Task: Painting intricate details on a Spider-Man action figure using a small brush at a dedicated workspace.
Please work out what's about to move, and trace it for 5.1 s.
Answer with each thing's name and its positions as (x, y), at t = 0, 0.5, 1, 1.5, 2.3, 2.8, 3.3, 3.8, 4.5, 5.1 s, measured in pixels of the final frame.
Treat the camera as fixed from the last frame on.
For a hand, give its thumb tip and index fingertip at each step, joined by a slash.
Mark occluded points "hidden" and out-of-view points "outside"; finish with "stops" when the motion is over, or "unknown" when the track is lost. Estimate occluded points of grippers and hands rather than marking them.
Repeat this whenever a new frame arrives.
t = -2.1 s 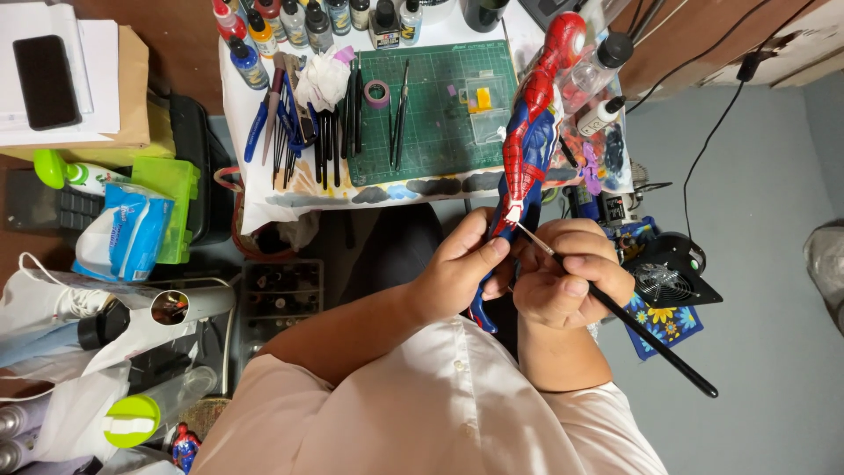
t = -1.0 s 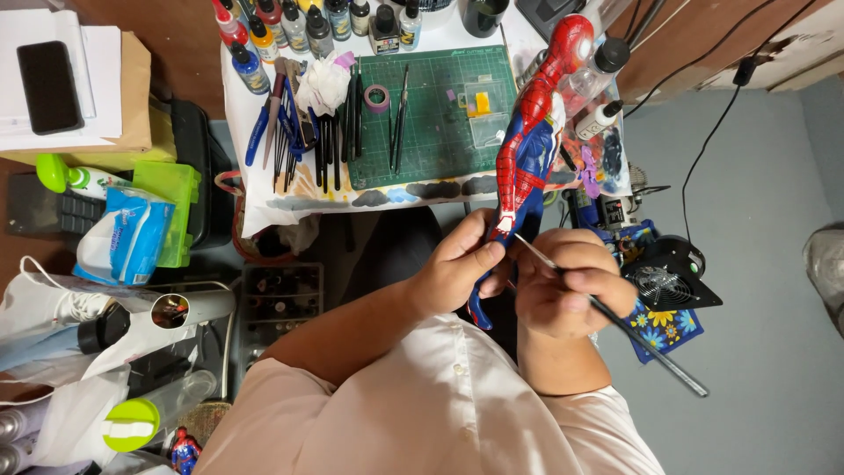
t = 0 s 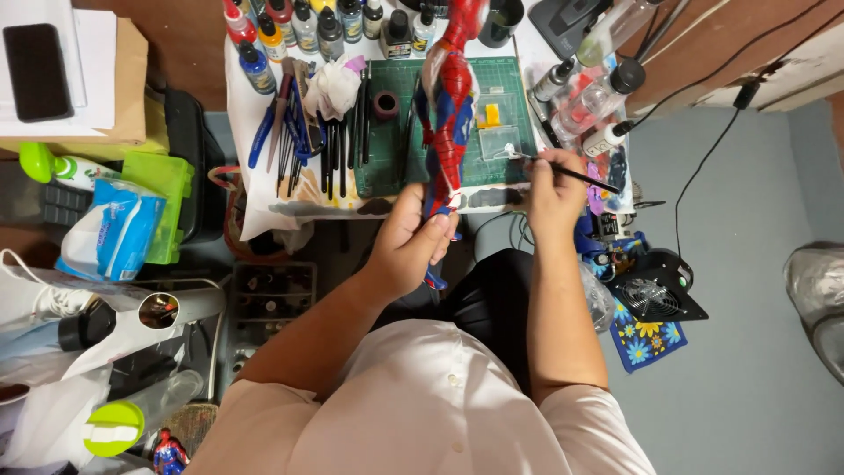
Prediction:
large red and blue Spider-Man figure: (446, 139) (494, 159) (503, 161) (502, 172) (507, 179) (506, 178) (506, 177) (506, 177) (495, 175) (418, 157)
long black paintbrush: (566, 172) (608, 300) (597, 357) (611, 354) (608, 358) (607, 355) (607, 354) (611, 354) (648, 360) (559, 165)
left hand: (443, 216)/(451, 201) (483, 233)/(494, 219) (510, 238)/(517, 221) (529, 243)/(543, 226) (532, 257)/(545, 238) (535, 260)/(543, 233) (534, 260)/(540, 232) (529, 251)/(539, 232) (525, 250)/(541, 253) (439, 224)/(449, 211)
right hand: (543, 160)/(542, 157) (570, 272)/(581, 265) (564, 325)/(570, 316) (579, 320)/(579, 307) (561, 311)/(564, 304) (562, 310)/(562, 300) (562, 306)/(560, 296) (567, 311)/(567, 301) (607, 322)/(605, 314) (539, 156)/(540, 152)

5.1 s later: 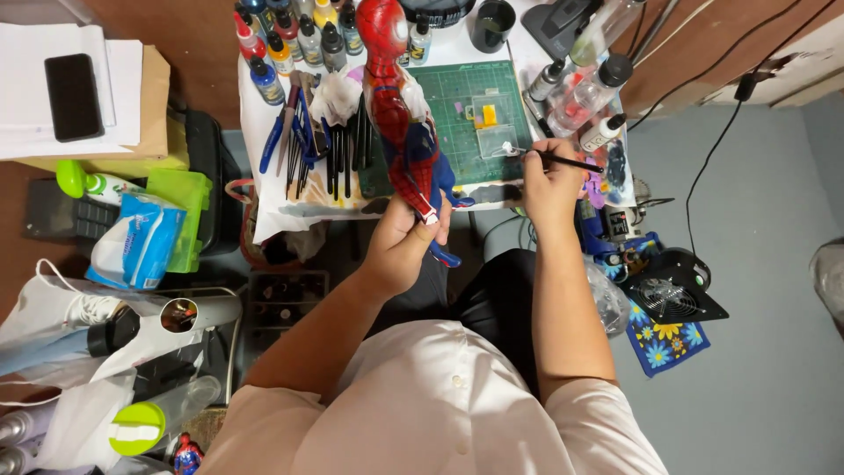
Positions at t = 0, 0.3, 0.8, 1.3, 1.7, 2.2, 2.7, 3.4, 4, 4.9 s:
large red and blue Spider-Man figure: (414, 152) (421, 153) (487, 143) (528, 160) (529, 167) stops
long black paintbrush: (557, 160) (555, 160) (603, 302) (629, 328) (630, 350) (598, 355) stops
left hand: (437, 215)/(446, 202) (444, 212)/(454, 202) (523, 205)/(541, 199) (551, 211)/(588, 221) (553, 213)/(590, 232) (558, 224)/(570, 223) (555, 231)/(567, 225) (558, 229)/(568, 222) (559, 229)/(566, 226) (559, 227)/(573, 230)
right hand: (537, 153)/(538, 148) (533, 156)/(534, 150) (565, 284)/(587, 272) (592, 296)/(593, 285) (590, 309)/(593, 298) (558, 303)/(561, 291) stops

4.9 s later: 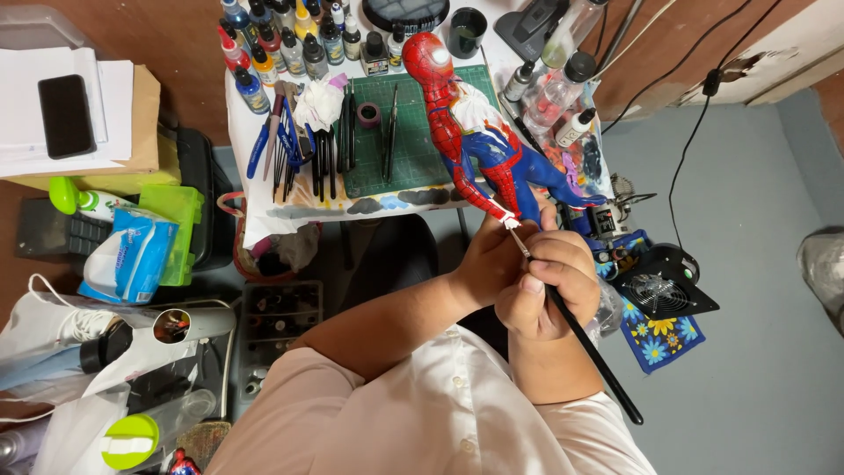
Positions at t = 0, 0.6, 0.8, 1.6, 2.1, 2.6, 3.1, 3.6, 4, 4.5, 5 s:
large red and blue Spider-Man figure: (498, 162) (496, 158) (472, 141) (413, 130) (492, 169) (524, 204) (529, 211) stops
long black paintbrush: (576, 326) (594, 316) (663, 296) (534, 150) (589, 286) (596, 310) (596, 307) (589, 309) stops
left hand: (533, 211)/(547, 214) (530, 208)/(547, 213) (501, 200)/(518, 199) (422, 192)/(432, 188) (471, 242)/(485, 224) (496, 267)/(507, 256) (502, 268)/(510, 258) (503, 271)/(520, 257) (505, 270)/(522, 256) (505, 269)/(518, 258) (502, 270)/(514, 259)
right hand: (530, 275)/(532, 268) (555, 286)/(555, 274) (642, 273)/(627, 262) (515, 147)/(512, 143) (537, 269)/(547, 259) (546, 291)/(557, 283) (545, 285)/(553, 279) (539, 285)/(546, 280) stops

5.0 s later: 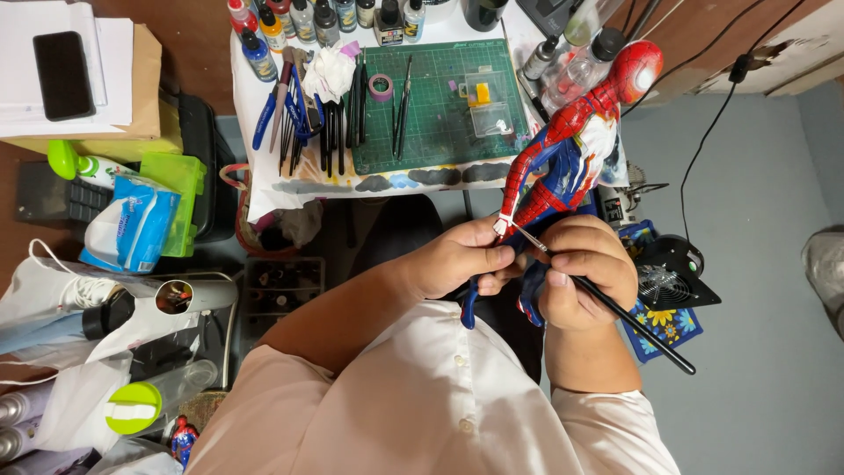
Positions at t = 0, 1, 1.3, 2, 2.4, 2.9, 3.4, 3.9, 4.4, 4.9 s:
large red and blue Spider-Man figure: (549, 194) (547, 193) (531, 174) (404, 112) (425, 107) (481, 130) (484, 150) stops
long black paintbrush: (600, 296) (603, 295) (675, 262) (550, 132) (619, 176) (585, 284) (597, 290) (604, 290) (596, 281) (593, 277)
left hand: (514, 253)/(527, 243) (515, 250)/(523, 245) (497, 239)/(512, 234) (420, 183)/(431, 167) (431, 177)/(437, 161) (492, 196)/(515, 186) (512, 204)/(526, 191) (519, 209)/(533, 195) (519, 206)/(530, 200) (517, 205)/(528, 200)
right hand: (551, 268)/(556, 264) (551, 267)/(558, 264) (654, 253)/(648, 244) (530, 126)/(530, 123) (593, 151)/(595, 141) (562, 262)/(578, 255) (576, 259)/(584, 256) (572, 242)/(581, 243) (562, 231)/(570, 231) (556, 228)/(568, 229)

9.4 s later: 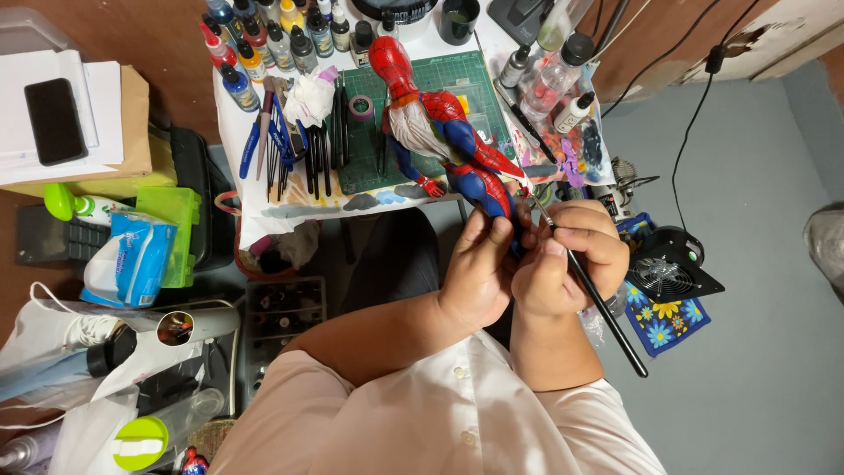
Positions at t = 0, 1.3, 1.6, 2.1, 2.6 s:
large red and blue Spider-Man figure: (466, 166) (398, 132) (445, 145) (508, 159) (539, 167)
long black paintbrush: (587, 282) (569, 155) (645, 222) (655, 302) (634, 324)
left hand: (502, 218)/(514, 207) (407, 191)/(415, 173) (417, 213)/(424, 217) (452, 223)/(439, 195) (473, 229)/(455, 216)
right hand: (551, 236)/(559, 240) (538, 139)/(534, 135) (603, 217)/(614, 203) (589, 283)/(592, 271) (587, 299)/(592, 287)

